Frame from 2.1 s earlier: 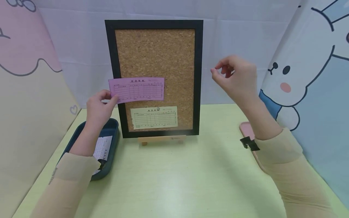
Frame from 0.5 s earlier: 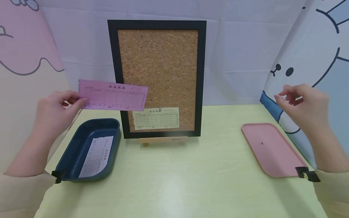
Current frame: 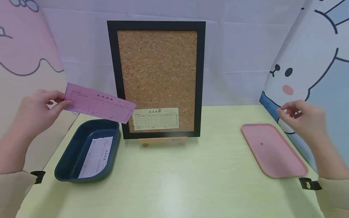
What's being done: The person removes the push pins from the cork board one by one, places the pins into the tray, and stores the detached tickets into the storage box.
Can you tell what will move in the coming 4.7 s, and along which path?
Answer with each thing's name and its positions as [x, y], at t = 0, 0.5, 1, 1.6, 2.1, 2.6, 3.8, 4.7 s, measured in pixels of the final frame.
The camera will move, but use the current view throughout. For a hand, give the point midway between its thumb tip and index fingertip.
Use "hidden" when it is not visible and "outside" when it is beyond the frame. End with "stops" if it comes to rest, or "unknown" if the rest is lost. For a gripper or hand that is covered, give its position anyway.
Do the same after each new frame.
pink paper ticket: [99, 104] [90, 121] [84, 136] [90, 147] [95, 152] stops
small push pin: [278, 110] [277, 120] [273, 128] [265, 135] [259, 139] stops
left hand: [68, 102] [65, 108] [69, 118] [81, 129] [87, 135] [93, 138] [101, 124] [119, 113]
right hand: [280, 111] [278, 121] [273, 129] [265, 134] [259, 137] [258, 139] [264, 126] [256, 114]

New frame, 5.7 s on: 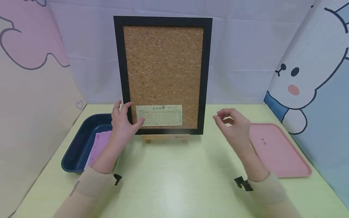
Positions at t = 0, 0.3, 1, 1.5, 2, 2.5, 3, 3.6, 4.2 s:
right hand: [215, 116] [201, 117] [172, 113] [166, 108] stops

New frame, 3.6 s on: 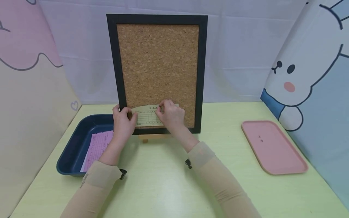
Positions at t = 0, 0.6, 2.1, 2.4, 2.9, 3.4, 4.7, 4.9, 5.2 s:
yellow paper ticket: [154, 116] [154, 115] [154, 116] [154, 116] [154, 115] [152, 113] [146, 111] [143, 110] [144, 114]
small push pin: [159, 106] [159, 106] [159, 106] [159, 107] [161, 107] [165, 106] [201, 98] [209, 98] [222, 99]
left hand: [134, 113] [134, 113] [134, 113] [134, 113] [134, 113] [129, 111] [122, 112] [120, 112] [118, 111]
right hand: [160, 106] [160, 107] [159, 107] [159, 107] [161, 107] [165, 106] [203, 98] [210, 99] [224, 99]

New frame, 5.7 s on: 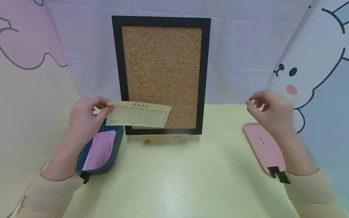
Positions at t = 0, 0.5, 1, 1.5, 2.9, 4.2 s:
yellow paper ticket: [138, 114] [125, 110] [111, 107] [100, 118] [96, 140] [102, 148]
small push pin: [249, 100] [271, 102] [284, 107] [287, 110] [264, 132] [262, 143]
left hand: [111, 106] [96, 99] [84, 95] [83, 100] [96, 120] [104, 131]
right hand: [251, 100] [273, 103] [286, 108] [288, 113] [264, 132] [260, 144]

